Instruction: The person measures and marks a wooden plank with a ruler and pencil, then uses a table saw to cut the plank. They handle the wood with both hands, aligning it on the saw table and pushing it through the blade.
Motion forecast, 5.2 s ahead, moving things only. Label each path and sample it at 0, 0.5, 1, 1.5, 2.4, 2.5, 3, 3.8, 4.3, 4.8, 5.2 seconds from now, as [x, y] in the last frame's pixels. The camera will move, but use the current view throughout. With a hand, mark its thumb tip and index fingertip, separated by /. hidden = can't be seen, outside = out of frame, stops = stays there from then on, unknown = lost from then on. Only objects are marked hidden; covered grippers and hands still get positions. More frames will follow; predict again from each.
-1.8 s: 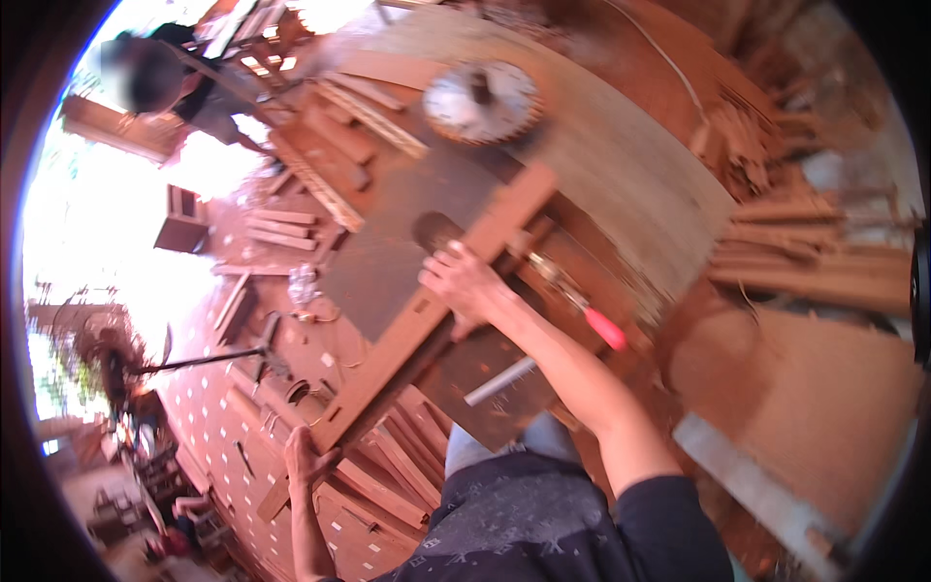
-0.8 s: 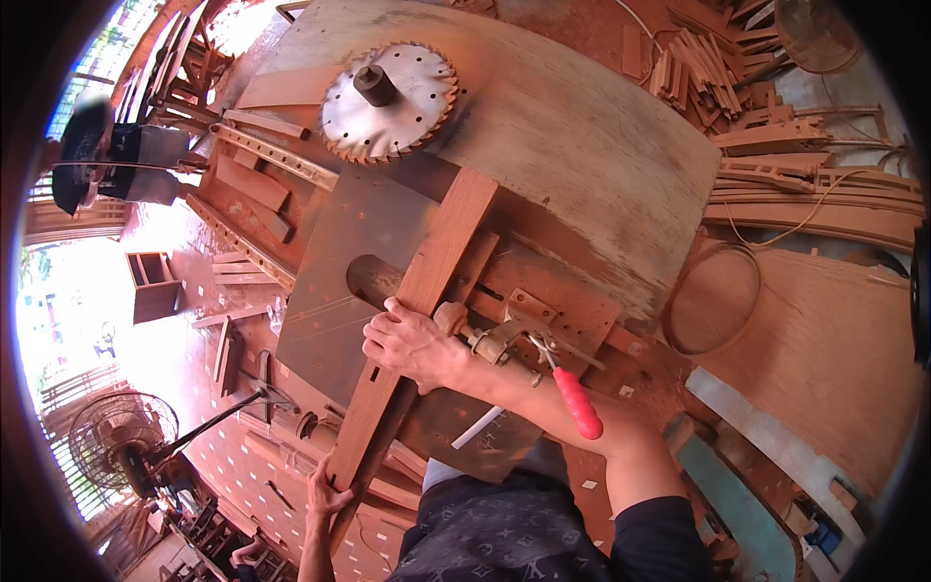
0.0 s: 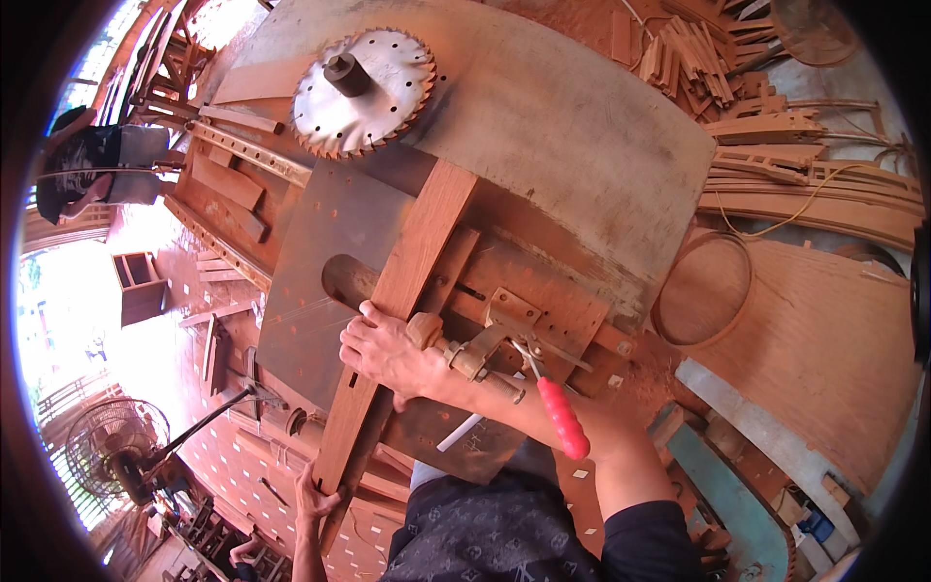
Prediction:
long wooden plank with mortise slots: [375, 332] [330, 349] [283, 317] [286, 305] [302, 292] [302, 297] [303, 304] [312, 306] [326, 299] [329, 298] [341, 296]
left hand: [341, 489]/[323, 459] [312, 497]/[295, 473] [293, 497]/[273, 474] [297, 492]/[277, 468] [295, 485]/[276, 456] [296, 486]/[277, 457] [298, 486]/[279, 456] [303, 485]/[285, 457] [313, 480]/[298, 453] [310, 476]/[298, 454] [319, 473]/[307, 453]
right hand: [386, 387]/[356, 349] [328, 406]/[301, 371] [356, 319]/[391, 265] [376, 284]/[434, 236] [356, 449]/[383, 430] [340, 493]/[363, 481] [360, 408]/[393, 396] [408, 288]/[438, 265] [388, 294]/[420, 257] [389, 239]/[444, 192] [344, 365]/[305, 303]

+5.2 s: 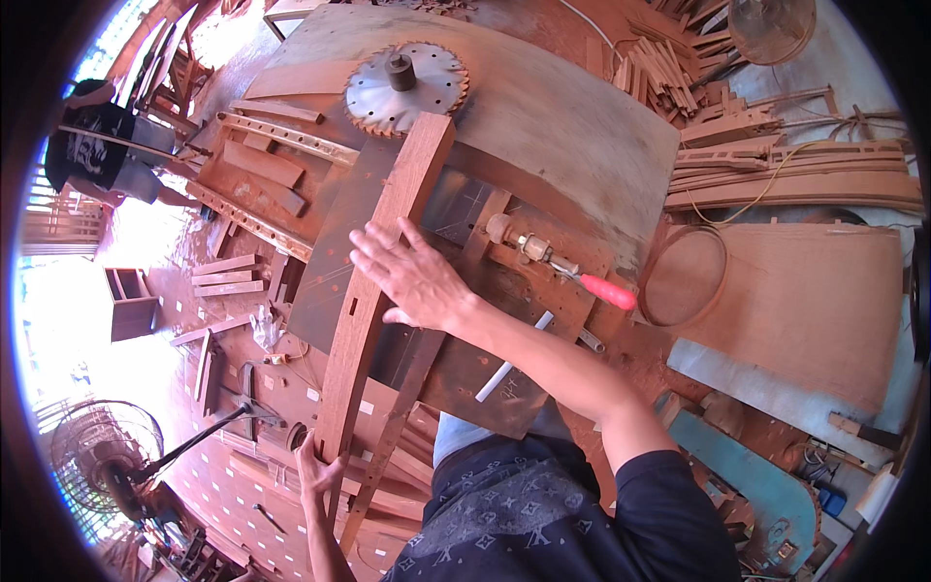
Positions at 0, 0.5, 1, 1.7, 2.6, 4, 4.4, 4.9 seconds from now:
long wooden plank with mortise slots: [370, 274] [405, 288] [403, 301] [399, 319] [412, 311] [383, 386] stops
toggle clamp with red handle: [559, 263] [559, 263] [559, 263] [559, 263] [559, 263] [559, 263] [540, 249] [528, 241]
left hand: [344, 454]/[330, 434] [356, 456]/[336, 428] [369, 463]/[343, 431] [370, 470]/[352, 448] [377, 467]/[355, 439] [439, 333]/[402, 300] [433, 331]/[397, 300] [431, 327]/[392, 294]
right hand: [385, 320]/[356, 254] [419, 326]/[399, 280] [420, 335]/[401, 287] [428, 335]/[402, 293] [426, 330]/[398, 295] [484, 349]/[475, 323] [601, 288]/[612, 279] [590, 286]/[589, 267]

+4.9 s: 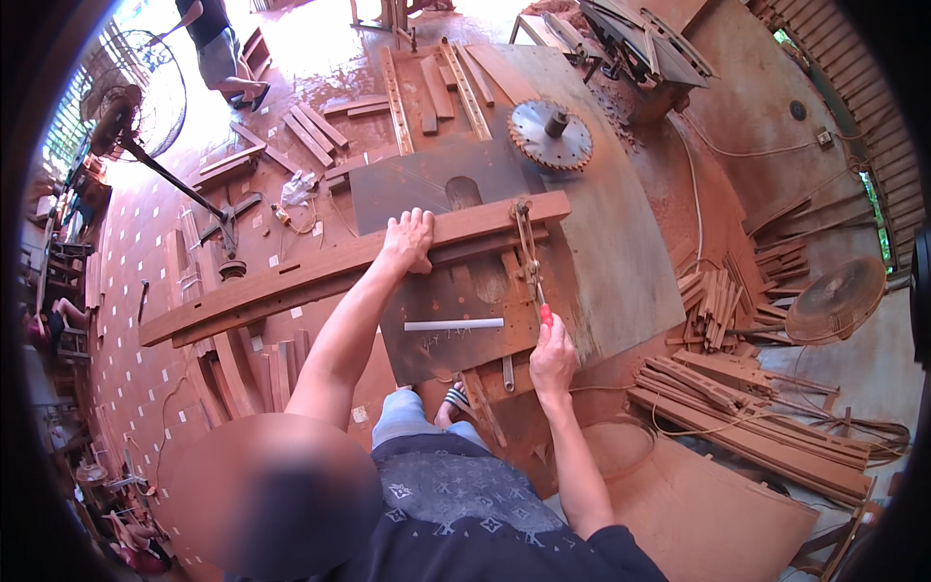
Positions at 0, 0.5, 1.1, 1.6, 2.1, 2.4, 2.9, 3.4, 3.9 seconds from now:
long wooden plank with mortise slots: [361, 252] [361, 251] [354, 256] [360, 251] [346, 256] [337, 256] [328, 247] stops
toggle clamp with red handle: [531, 266] [527, 266] [525, 265] [528, 262] [530, 255] [533, 258] [534, 244] stops
left hand: [421, 263]/[423, 220] [419, 265]/[420, 220] [423, 264]/[426, 211] [460, 320]/[462, 298] [411, 270]/[390, 205] [406, 276]/[387, 212] [406, 258]/[392, 205] [408, 264]/[389, 207] [410, 265]/[391, 211]
right hand: [543, 325]/[553, 314] [527, 318]/[532, 327] [531, 314]/[532, 321] [531, 310]/[533, 318] [532, 308]/[537, 318] [536, 311]/[538, 318] [535, 293]/[540, 304] stops

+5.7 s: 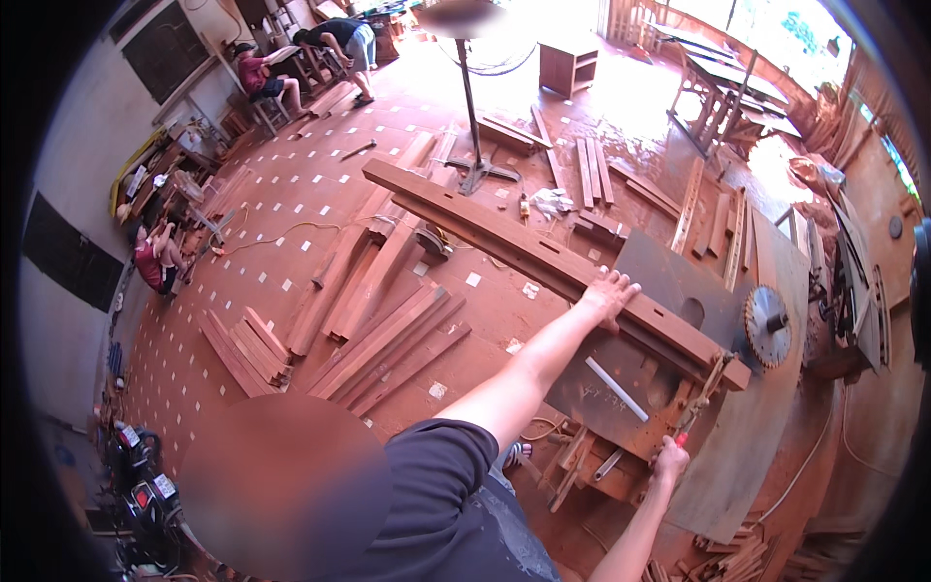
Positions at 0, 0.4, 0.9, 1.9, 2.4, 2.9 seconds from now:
left hand: [612, 330]/[635, 284] [614, 325]/[636, 280] [615, 323]/[637, 276] [593, 354]/[589, 339] [599, 356]/[588, 341] [602, 358]/[597, 351]

